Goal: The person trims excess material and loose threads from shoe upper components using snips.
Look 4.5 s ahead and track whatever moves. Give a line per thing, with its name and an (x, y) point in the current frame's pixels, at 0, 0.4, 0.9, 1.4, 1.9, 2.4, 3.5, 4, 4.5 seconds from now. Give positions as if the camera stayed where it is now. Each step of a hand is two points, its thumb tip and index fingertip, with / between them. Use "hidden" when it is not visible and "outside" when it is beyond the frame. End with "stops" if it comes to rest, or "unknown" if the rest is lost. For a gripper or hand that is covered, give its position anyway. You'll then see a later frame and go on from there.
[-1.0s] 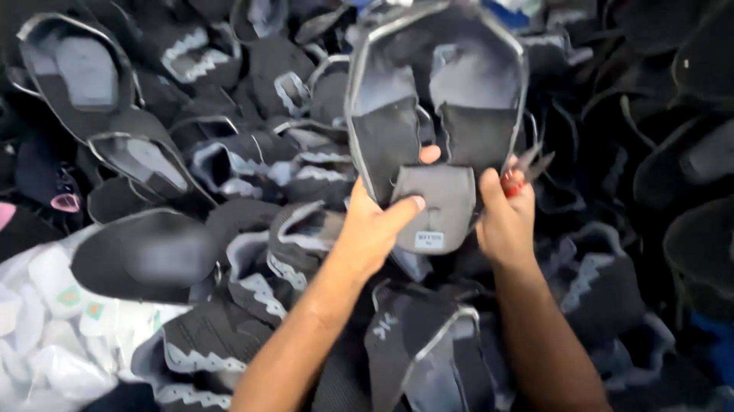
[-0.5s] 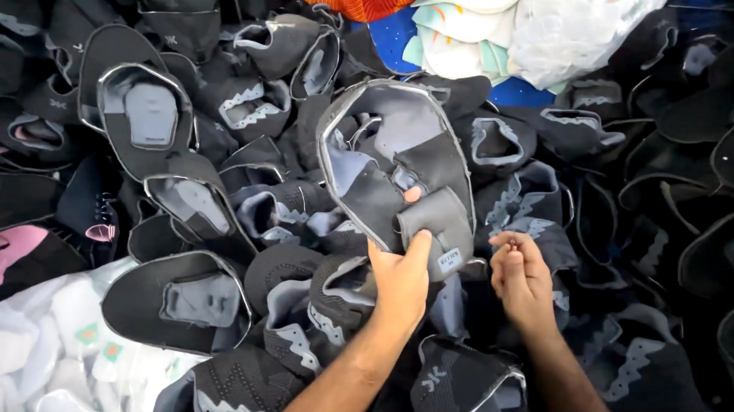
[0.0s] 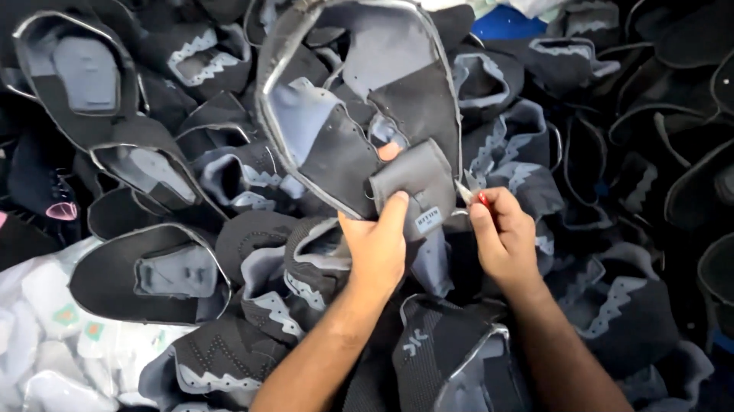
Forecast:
black shoe upper with grey lining: (367, 114) (389, 126) (388, 132) (379, 134) (387, 140) (419, 148) (458, 146) (474, 155) (415, 168)
red-handled thread snips: (476, 198) (475, 199) (512, 221) (474, 206) (508, 203) (515, 208) (535, 201) (530, 240) (558, 208)
left hand: (402, 193)/(384, 156) (408, 201)/(394, 159) (402, 204)/(387, 160) (385, 201)/(372, 155) (392, 205)/(385, 163) (362, 177)/(400, 158) (404, 208)/(379, 146) (429, 239)/(388, 153) (370, 188)/(386, 168)
right hand: (475, 206)/(474, 207) (480, 207)/(479, 207) (469, 222)/(486, 192) (473, 212)/(478, 212) (493, 211)/(494, 214) (497, 202)/(494, 187) (493, 200)/(489, 186) (485, 234)/(496, 213) (532, 203)/(516, 189)

